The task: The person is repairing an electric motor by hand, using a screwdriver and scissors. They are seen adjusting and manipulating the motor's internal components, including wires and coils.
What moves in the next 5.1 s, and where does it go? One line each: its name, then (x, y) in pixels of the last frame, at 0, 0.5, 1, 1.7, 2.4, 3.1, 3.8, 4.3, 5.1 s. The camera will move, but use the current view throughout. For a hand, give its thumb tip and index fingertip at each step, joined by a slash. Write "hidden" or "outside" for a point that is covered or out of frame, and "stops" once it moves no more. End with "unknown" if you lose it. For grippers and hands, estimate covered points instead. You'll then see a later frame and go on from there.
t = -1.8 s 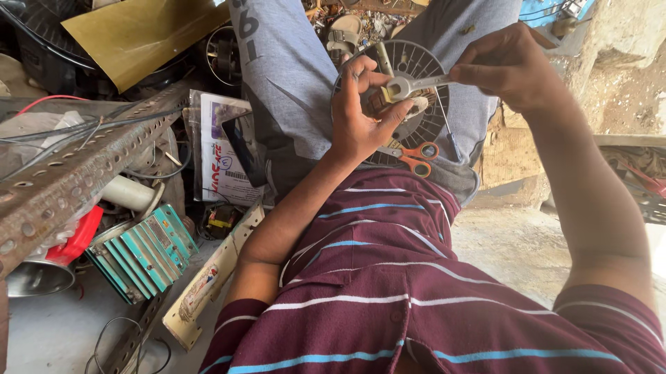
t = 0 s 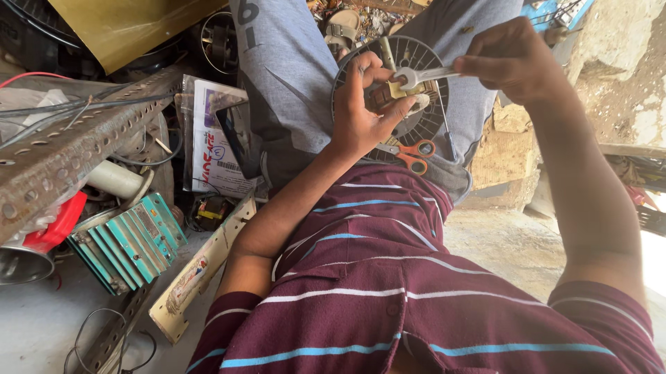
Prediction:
orange-handled scissors: (408, 153) (408, 153) (408, 153) (411, 158) (434, 144) (455, 138) stops
small yellow insulation paper strip: (390, 140) (390, 140) (390, 140) (390, 140) (405, 158) (422, 160) (422, 158) (422, 158) (427, 158)
left hand: (412, 96)/(380, 64) (416, 105)/(385, 45) (408, 104)/(387, 56) (361, 146)/(369, 139) (379, 152)/(387, 144) (405, 176)/(404, 156) (405, 160)/(399, 133) (402, 161)/(394, 134) (413, 167)/(413, 141)

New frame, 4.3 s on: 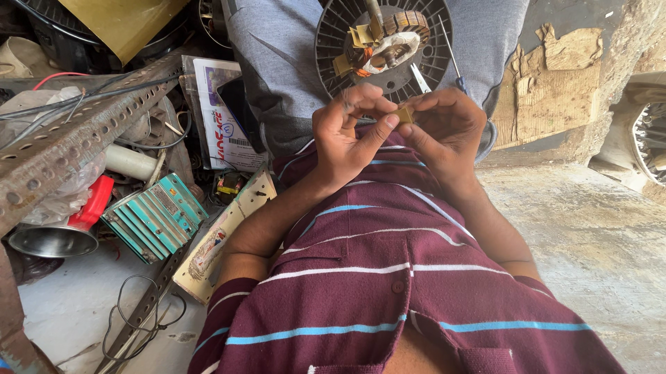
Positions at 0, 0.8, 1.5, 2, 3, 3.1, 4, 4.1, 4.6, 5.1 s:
orange-handled scissors: (421, 81) (421, 81) (421, 81) (421, 81) (421, 81) (421, 81) (421, 81) (421, 81) (421, 81) (431, 103)
small yellow insulation paper strip: (404, 114) (414, 114) (398, 123) (410, 117) (401, 121) (402, 118) (414, 136) (415, 139) (405, 129) (407, 146)
left hand: (392, 120)/(379, 90) (405, 125)/(404, 96) (397, 113)/(400, 95) (401, 118)/(395, 87) (390, 120)/(376, 106) (389, 119)/(376, 112) (401, 133)/(391, 125) (400, 135)/(390, 129) (391, 125)/(386, 118) (396, 145)/(387, 138)
right hand: (404, 128)/(419, 108) (418, 112)/(404, 105) (396, 149)/(406, 128) (407, 129)/(428, 104) (397, 136)/(404, 112) (402, 128)/(406, 109) (401, 140)/(404, 132) (400, 141)/(405, 133) (453, 105)/(455, 97) (432, 127)/(440, 93)

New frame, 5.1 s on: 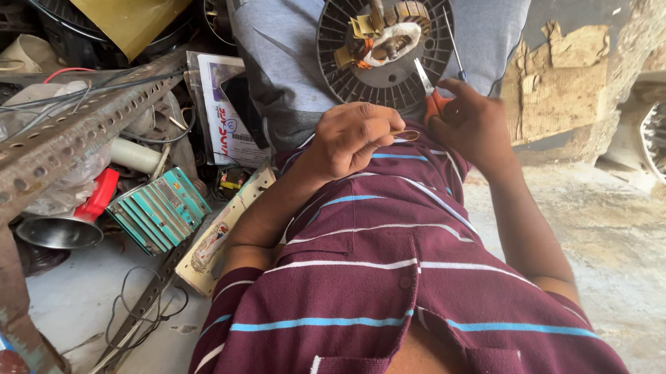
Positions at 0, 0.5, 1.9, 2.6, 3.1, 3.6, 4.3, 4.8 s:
orange-handled scissors: (432, 95) (436, 150) (434, 143) (463, 65) (431, 69) (417, 75) stops
small yellow insulation paper strip: (406, 135) (404, 129) (401, 135) (391, 113) (393, 134) (376, 128) (397, 149) (390, 144)
left hand: (396, 137)/(388, 130) (396, 133)/(389, 125) (394, 137)/(386, 130) (381, 102)/(380, 106) (390, 143)/(373, 137) (355, 110)/(363, 117) (404, 149)/(388, 146) (395, 157)/(381, 135)
right hand: (434, 122)/(443, 88) (434, 175)/(429, 139) (439, 158)/(435, 138) (453, 89)/(469, 81) (424, 92)/(440, 91) (416, 94)/(421, 78) (395, 145)/(402, 141) (396, 147)/(403, 143)

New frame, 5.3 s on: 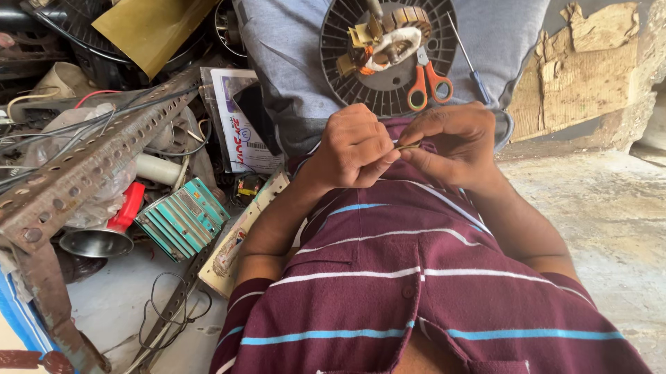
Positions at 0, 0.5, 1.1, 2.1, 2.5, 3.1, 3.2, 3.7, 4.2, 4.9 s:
small yellow insulation paper strip: (407, 146) (403, 153) (402, 145) hidden hidden (411, 156) (411, 157) (410, 162) (411, 172) (420, 145)
left hand: (403, 155)/(384, 151) (404, 157)/(386, 149) (403, 154)/(384, 154) (412, 174)/(407, 175) (410, 172)/(404, 174) (408, 162)/(394, 161) (409, 163)/(395, 162) (406, 170)/(390, 167) (409, 178)/(390, 176) (416, 157)/(399, 146)
right hand: (405, 150)/(407, 141) (406, 158)/(408, 134) (466, 70)/(481, 42) (463, 122)/(361, 148) (462, 135)/(367, 155) (429, 160)/(410, 144) (414, 167)/(413, 150) (414, 169)/(412, 156) (419, 177)/(413, 165) (421, 150)/(423, 131)

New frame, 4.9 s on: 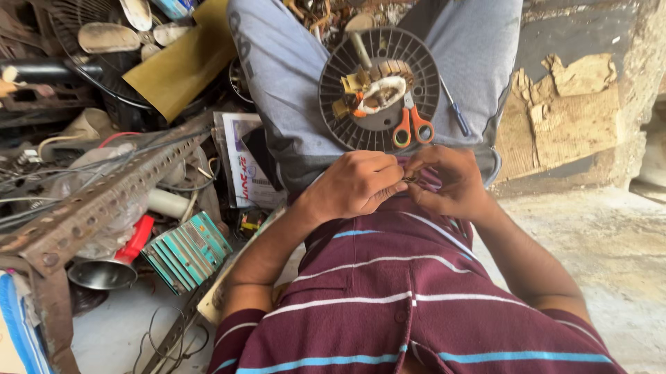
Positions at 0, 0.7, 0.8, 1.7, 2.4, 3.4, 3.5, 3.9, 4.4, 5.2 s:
motor stator with shaft and coils: (383, 87) (383, 87) (383, 87) (375, 87) (370, 86) (363, 88) (363, 88) (362, 98) (378, 94) (375, 98)
left hand: (406, 191)/(390, 181) (395, 163)/(390, 151) (397, 133)/(384, 93) (387, 95)/(363, 59) (380, 86)/(365, 56) (378, 90)/(367, 54) (376, 89)/(367, 54) (371, 79)/(374, 67) (368, 77)/(375, 75) (362, 65)/(370, 68)
right hand: (412, 184)/(412, 167) (416, 154)/(413, 150) (424, 120)/(422, 120) (390, 91)/(395, 81) (389, 90)/(390, 86) (386, 83)/(386, 80) (385, 84)/(383, 79) (379, 82)/(378, 74) (383, 96)/(385, 85) (378, 82)/(379, 62)

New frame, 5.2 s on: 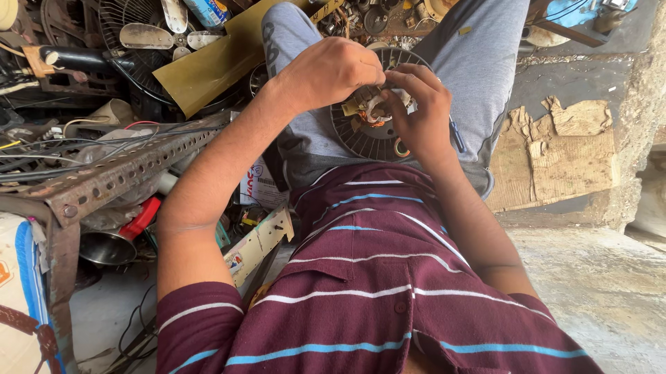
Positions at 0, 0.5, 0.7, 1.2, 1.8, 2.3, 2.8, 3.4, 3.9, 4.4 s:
blue-handled screwdriver: (456, 134) (456, 134) (448, 122) (454, 102) (387, 123) (375, 126) (377, 119) (367, 126) (366, 116) (359, 138)
left hand: (372, 76)/(379, 80) (371, 78)/(376, 86) (368, 76)/(371, 87) (370, 79)/(364, 86) (376, 80)/(367, 86) (377, 82)/(368, 82) (376, 86)/(368, 87) stops
right hand: (385, 93)/(387, 74) (446, 125)/(452, 112) (453, 133)/(459, 116) (465, 132)/(463, 112) (409, 151)/(405, 126) (392, 142)/(389, 114) (408, 127)/(406, 124) (397, 135)/(391, 123) (389, 130)/(386, 113) (389, 134)/(389, 119)

